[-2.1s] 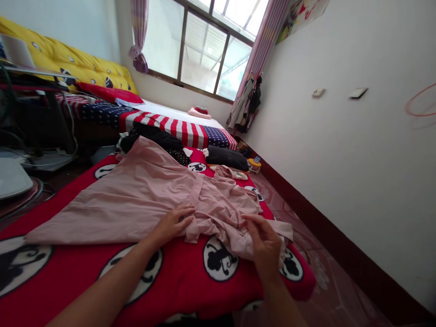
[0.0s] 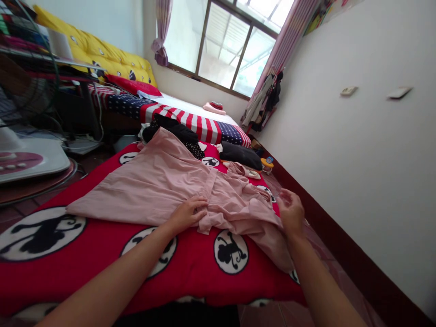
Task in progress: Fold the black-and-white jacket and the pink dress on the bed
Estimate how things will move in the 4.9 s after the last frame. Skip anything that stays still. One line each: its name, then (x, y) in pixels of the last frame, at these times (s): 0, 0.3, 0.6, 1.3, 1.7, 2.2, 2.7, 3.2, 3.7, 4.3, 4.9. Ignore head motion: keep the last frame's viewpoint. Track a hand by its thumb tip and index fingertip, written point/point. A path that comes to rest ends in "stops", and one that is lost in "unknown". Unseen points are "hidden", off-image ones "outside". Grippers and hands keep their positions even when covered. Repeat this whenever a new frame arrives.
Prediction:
left hand: (206, 211)/(211, 206) (206, 212)/(210, 205) (206, 212)/(211, 203) (206, 211)/(210, 201) (203, 203)/(197, 203) (199, 199)/(194, 202) (198, 203)/(195, 200) (214, 222)/(215, 217) (223, 233)/(225, 218) (247, 210)/(248, 201) (237, 187)/(234, 187)
right hand: (276, 195)/(279, 188) (290, 239)/(289, 220) (300, 217)/(293, 210) (258, 193)/(256, 188) (281, 255)/(279, 253) (293, 240)/(289, 236) (259, 213)/(257, 212) (249, 199)/(249, 206) (234, 170)/(231, 167) (268, 145)/(266, 142) (269, 165)/(270, 165)

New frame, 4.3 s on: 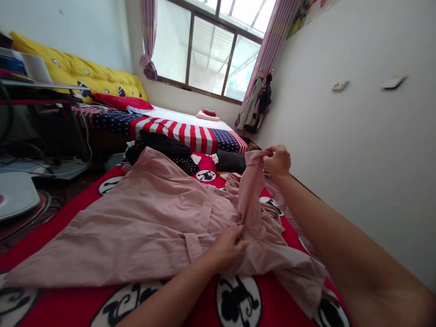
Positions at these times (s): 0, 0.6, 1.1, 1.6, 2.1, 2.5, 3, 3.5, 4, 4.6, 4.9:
left hand: (252, 241)/(252, 226) (236, 213)/(233, 211) (217, 212)/(233, 215) (212, 220)/(241, 234) (169, 233)/(175, 226) (191, 205)/(188, 196) (199, 210)/(198, 195) (190, 203)/(189, 186) (165, 207)/(163, 196) (167, 217)/(163, 203) (167, 221)/(165, 203)
right hand: (267, 156)/(264, 152) (272, 185)/(273, 184) (260, 226)/(259, 224) (248, 227)/(245, 233) (258, 227)/(260, 225) (255, 236)/(259, 232) (270, 246)/(270, 229) (255, 228)/(254, 236) (241, 203)/(240, 208) (214, 217)/(211, 216) (177, 239)/(166, 221)

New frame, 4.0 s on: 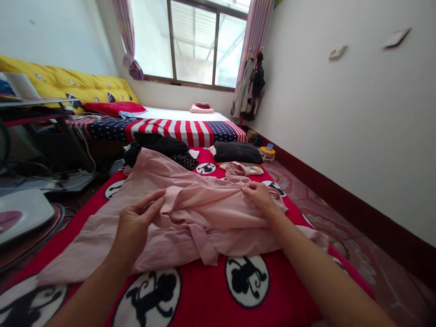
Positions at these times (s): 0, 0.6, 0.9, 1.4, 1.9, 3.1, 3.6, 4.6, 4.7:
pink dress: (191, 216) (191, 216) (189, 213) (190, 214) (191, 212) (191, 205) (192, 207) (197, 204) (196, 205)
left hand: (166, 201)/(164, 192) (170, 211)/(166, 199) (171, 214)/(168, 199) (176, 210)/(187, 205) (188, 223)/(187, 203) (210, 241)/(220, 233) (207, 259)/(216, 251) (204, 221)/(209, 217) (213, 225)/(219, 219)
right hand: (241, 189)/(241, 194) (216, 205)/(212, 205) (183, 229)/(170, 214) (177, 240)/(167, 236) (220, 235)/(221, 211) (306, 249)/(307, 233) (334, 244)/(317, 234) (283, 223)/(273, 214) (263, 227)/(255, 217)

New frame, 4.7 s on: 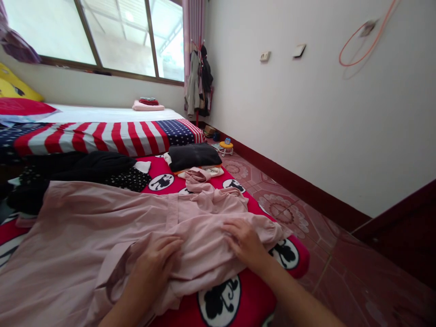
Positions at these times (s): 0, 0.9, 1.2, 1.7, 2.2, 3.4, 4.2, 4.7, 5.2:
pink dress: (150, 240) (153, 239) (154, 239) (155, 239) (148, 245) (152, 251) (139, 265) (147, 262) (150, 261)
left hand: (176, 255)/(182, 244) (181, 276)/(188, 240) (184, 276)/(188, 239) (185, 275)/(188, 240) (185, 271)/(189, 242) (167, 271)/(167, 256) (177, 280)/(176, 257) (197, 253)/(206, 225) (200, 259)/(207, 255)
right hand: (227, 236)/(220, 228) (192, 174)/(200, 168) (195, 165)/(196, 167) (211, 139)/(217, 142) (223, 127)/(230, 131) (214, 202)/(208, 200) (172, 293)/(173, 252) (223, 280)/(216, 271) (214, 262)/(210, 253)

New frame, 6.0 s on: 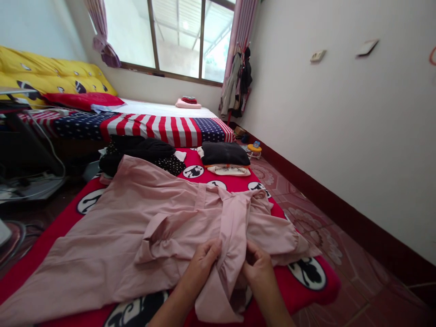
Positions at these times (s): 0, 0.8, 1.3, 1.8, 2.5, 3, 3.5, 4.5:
left hand: (225, 241)/(224, 258) (222, 235)/(229, 250) (221, 234)/(222, 238) (225, 238)/(218, 225) (218, 216)/(215, 205) (228, 228)/(237, 224) (227, 200)/(233, 195) (234, 209)/(236, 210)
right hand: (230, 254)/(228, 243) (235, 253)/(237, 242) (267, 248)/(269, 258) (257, 251)/(255, 233) (234, 212)/(234, 211) (248, 206)/(255, 194) (239, 200)/(228, 186) (246, 199)/(237, 195)

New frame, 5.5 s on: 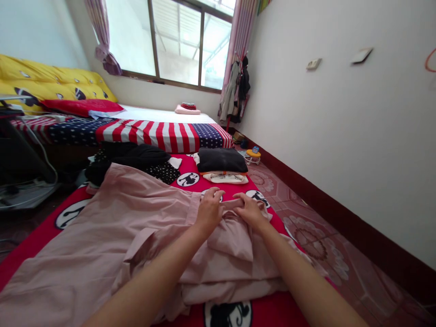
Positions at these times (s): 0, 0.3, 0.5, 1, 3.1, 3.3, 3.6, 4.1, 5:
pink dress: (175, 246) (174, 246) (174, 246) (169, 247) (184, 319) (181, 298) (172, 247) (171, 252) (179, 242)
left hand: (224, 206)/(228, 198) (228, 223)/(231, 209) (225, 225)/(227, 209) (190, 254)/(197, 245) unknown
right hand: (238, 207)/(235, 196) (226, 214)/(223, 202) (224, 224)/(224, 208) (223, 225)/(222, 216) unknown

